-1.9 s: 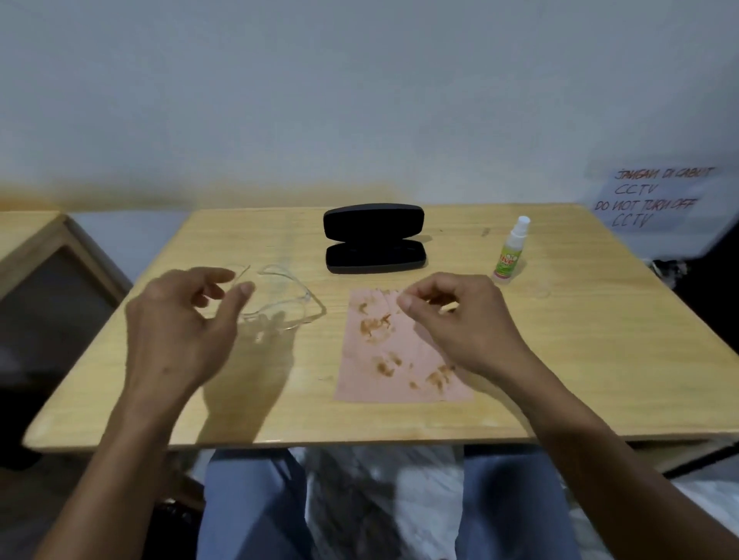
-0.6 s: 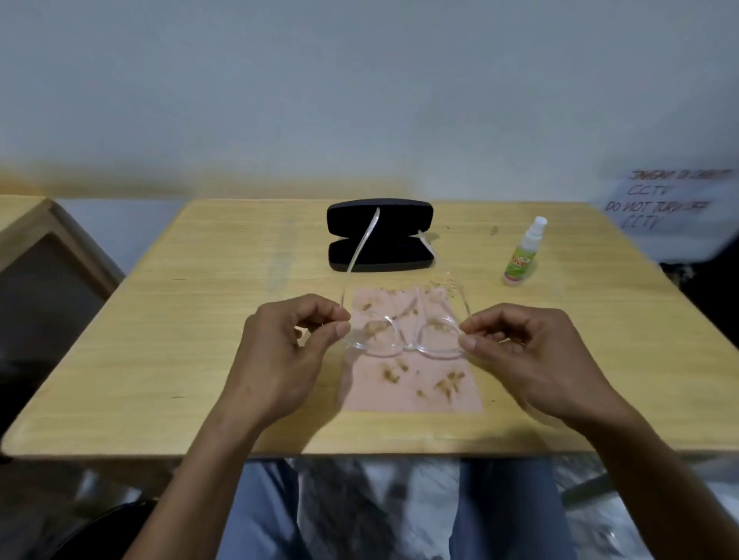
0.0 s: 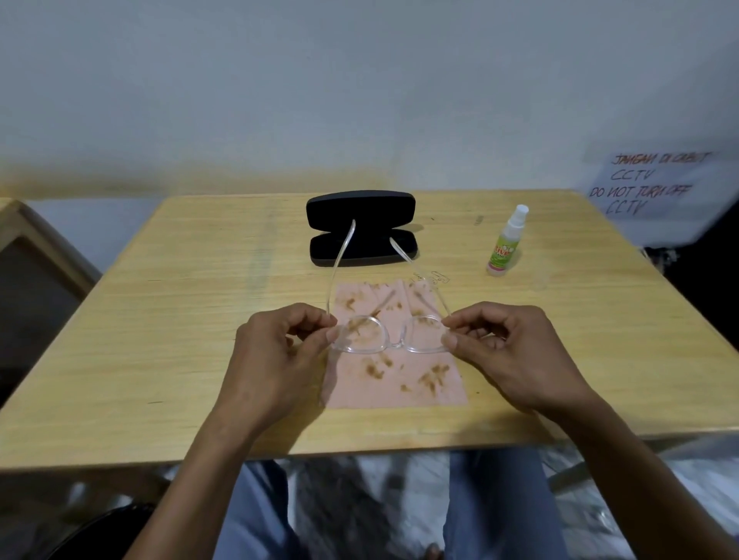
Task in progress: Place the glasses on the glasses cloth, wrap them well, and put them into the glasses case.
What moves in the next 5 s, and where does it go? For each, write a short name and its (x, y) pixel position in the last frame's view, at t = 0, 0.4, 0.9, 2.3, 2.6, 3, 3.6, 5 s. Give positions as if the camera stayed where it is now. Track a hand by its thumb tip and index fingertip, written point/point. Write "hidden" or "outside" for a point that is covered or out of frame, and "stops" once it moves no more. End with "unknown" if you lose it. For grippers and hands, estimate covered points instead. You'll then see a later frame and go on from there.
pink patterned glasses cloth: (393, 346) (393, 346) (391, 345) (394, 361) (394, 362) (398, 347) (397, 341) (396, 340)
left hand: (336, 327)/(335, 329) (311, 293)/(310, 285) (341, 282)/(341, 284) (333, 377)/(330, 376) (350, 392)/(341, 401) (347, 353)/(341, 352) (332, 320)/(329, 326) (363, 348)/(350, 310)
right hand: (446, 341)/(445, 327) (466, 291)/(460, 286) (425, 279)/(427, 285) (455, 390)/(456, 384) (449, 390)/(450, 383) (456, 358)/(460, 350) (456, 323)/(451, 320) (443, 347)/(439, 307)

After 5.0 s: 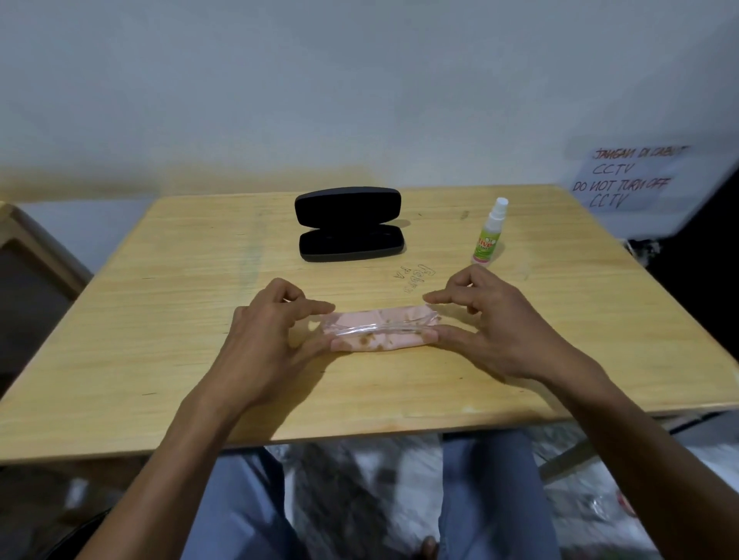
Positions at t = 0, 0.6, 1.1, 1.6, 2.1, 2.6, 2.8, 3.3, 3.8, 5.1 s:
clear-framed glasses: (381, 328) (381, 327) (355, 243) (350, 237) (351, 240) (349, 239) (349, 239) (349, 239) (349, 239) hidden
pink patterned glasses cloth: (381, 329) (381, 326) (355, 242) (350, 237) (351, 241) (349, 240) (349, 240) (349, 240) (349, 240) hidden
black glasses case: (350, 225) (350, 225) (350, 225) (350, 225) (350, 225) (350, 225) (350, 225) (351, 225) (351, 228) (352, 242)
left hand: (348, 336)/(337, 301) (345, 333)/(342, 315) (317, 246)/(318, 235) (318, 240)/(315, 230) (320, 242)/(321, 236) (314, 245)/(298, 217) (287, 217)/(270, 208) (308, 176)/(310, 208) (315, 201)/(316, 215) (328, 251)/(316, 225)
right hand: (426, 334)/(422, 297) (426, 334)/(422, 324) (396, 249)/(400, 242) (380, 239)/(384, 235) (384, 239)/(384, 232) (389, 229)/(391, 212) (399, 202)/(407, 193) (388, 178)/(389, 206) (384, 197)/(383, 210) (377, 251)/(382, 221)

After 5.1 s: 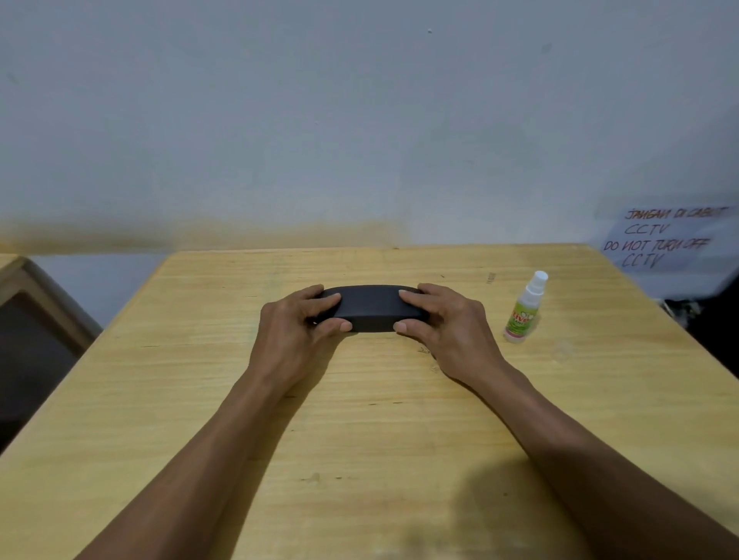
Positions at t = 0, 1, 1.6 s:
black glasses case: (372, 308) (356, 243) (359, 246)
left hand: (346, 322)/(334, 292) (340, 254)/(327, 233) (341, 263)/(329, 233)
right hand: (399, 322)/(405, 287) (381, 255)/(385, 229) (384, 262)/(392, 224)

